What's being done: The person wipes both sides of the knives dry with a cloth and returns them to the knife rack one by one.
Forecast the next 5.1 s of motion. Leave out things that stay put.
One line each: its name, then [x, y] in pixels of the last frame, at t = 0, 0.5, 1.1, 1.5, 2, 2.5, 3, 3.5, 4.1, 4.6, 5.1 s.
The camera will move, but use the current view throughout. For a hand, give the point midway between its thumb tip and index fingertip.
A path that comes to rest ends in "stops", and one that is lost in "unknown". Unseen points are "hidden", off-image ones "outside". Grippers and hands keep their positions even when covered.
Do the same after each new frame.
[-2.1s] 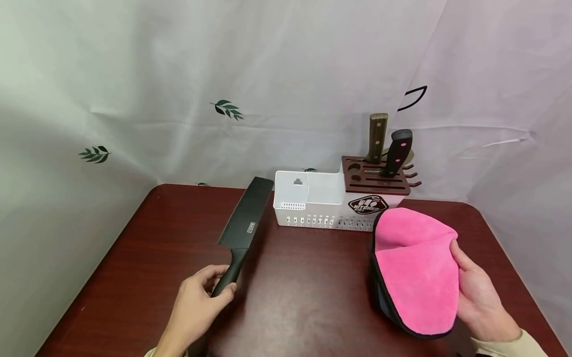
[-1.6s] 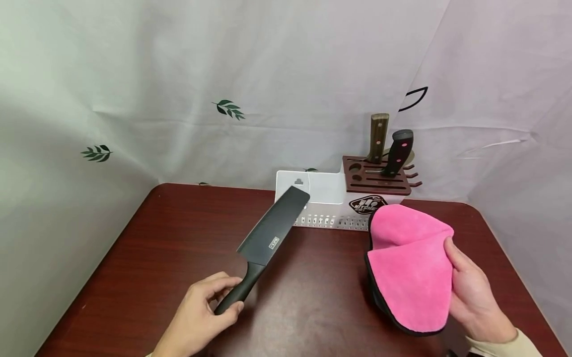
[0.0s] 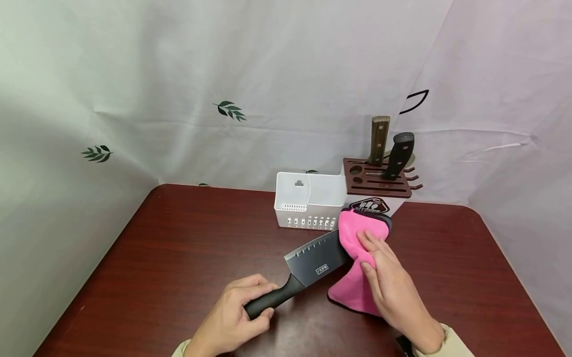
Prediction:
black cleaver knife: [312, 263] [306, 271] [294, 291] [282, 295] [276, 297] [288, 291] [308, 269] [317, 262] [317, 260] [314, 262] [307, 270]
pink and gray cloth: [359, 261] [339, 269] [321, 278] [307, 284] [306, 285] [315, 283] [339, 275] [356, 269] [360, 268] [351, 272] [342, 275]
left hand: [271, 309] [277, 307] [284, 305] [285, 303] [283, 303] [282, 301] stops
right hand: [357, 253] [328, 278] [309, 283] [296, 288] [290, 292] [302, 278] [329, 259] [354, 245] [363, 244] [341, 257] [324, 272]

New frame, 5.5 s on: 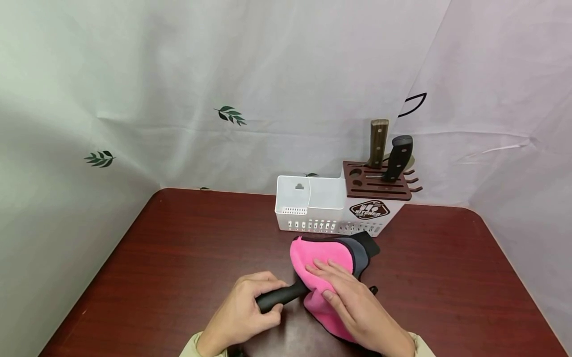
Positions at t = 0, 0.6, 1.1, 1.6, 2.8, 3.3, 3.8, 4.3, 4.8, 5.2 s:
black cleaver knife: [298, 289] [287, 295] [282, 297] [296, 292] [321, 267] [321, 264] stops
pink and gray cloth: [328, 282] [317, 288] [314, 291] [324, 287] [381, 275] [388, 272] [374, 274] [363, 277] [342, 290] [329, 295]
right hand: [312, 286] [307, 292] [302, 295] [312, 285] [392, 249] [414, 238] [399, 248] [384, 250] [360, 264] [343, 271]

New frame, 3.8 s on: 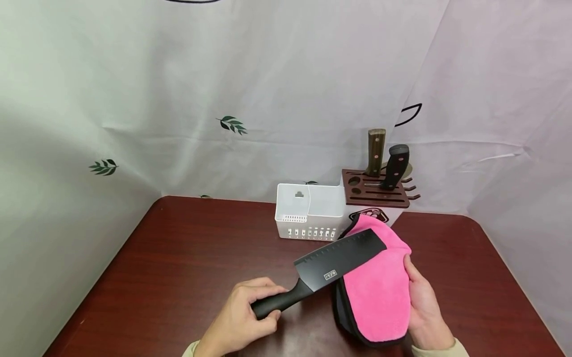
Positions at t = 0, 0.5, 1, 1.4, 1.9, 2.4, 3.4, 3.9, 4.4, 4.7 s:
pink and gray cloth: [374, 281] [362, 284] [342, 296] [329, 302] [318, 309] [320, 309] [346, 295] [362, 287] [376, 284] [383, 282]
right hand: [398, 254] [383, 256] [359, 270] [343, 277] [330, 286] [332, 285] [362, 266] [379, 254] [395, 249] [402, 246]

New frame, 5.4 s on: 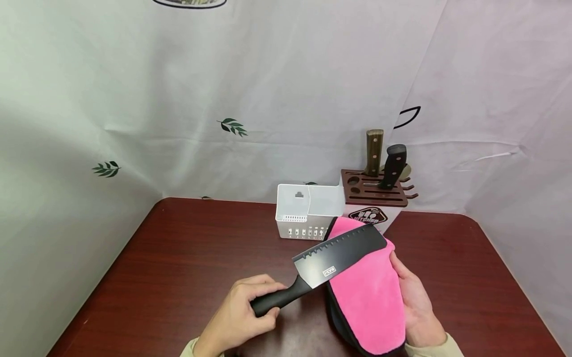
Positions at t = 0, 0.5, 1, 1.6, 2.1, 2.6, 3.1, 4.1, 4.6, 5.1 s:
black cleaver knife: [319, 265] [319, 265] [320, 265] [321, 266] [323, 265] [325, 263] [326, 261] [324, 243] [323, 208] [331, 185]
pink and gray cloth: [366, 286] [350, 294] [334, 302] [323, 308] [330, 305] [353, 295] [377, 286] hidden hidden [462, 241]
left hand: [277, 306] [278, 308] [280, 307] [281, 307] [284, 308] [282, 306] [275, 296] [263, 254] [260, 203] [269, 178]
right hand: [382, 250] [364, 259] [346, 271] [335, 283] [342, 278] [368, 262] [396, 254] unknown

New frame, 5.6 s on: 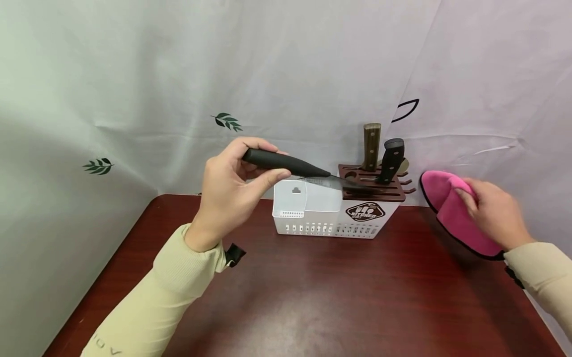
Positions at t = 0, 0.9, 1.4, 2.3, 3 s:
black cleaver knife: [333, 180] [345, 165] [352, 170] [360, 174] [370, 182]
pink and gray cloth: [459, 215] [408, 234] [420, 247] stops
left hand: [277, 163] [323, 122] [335, 127] [356, 140] [375, 160]
right hand: [457, 188] [402, 248] [398, 267] [399, 272] [401, 273]

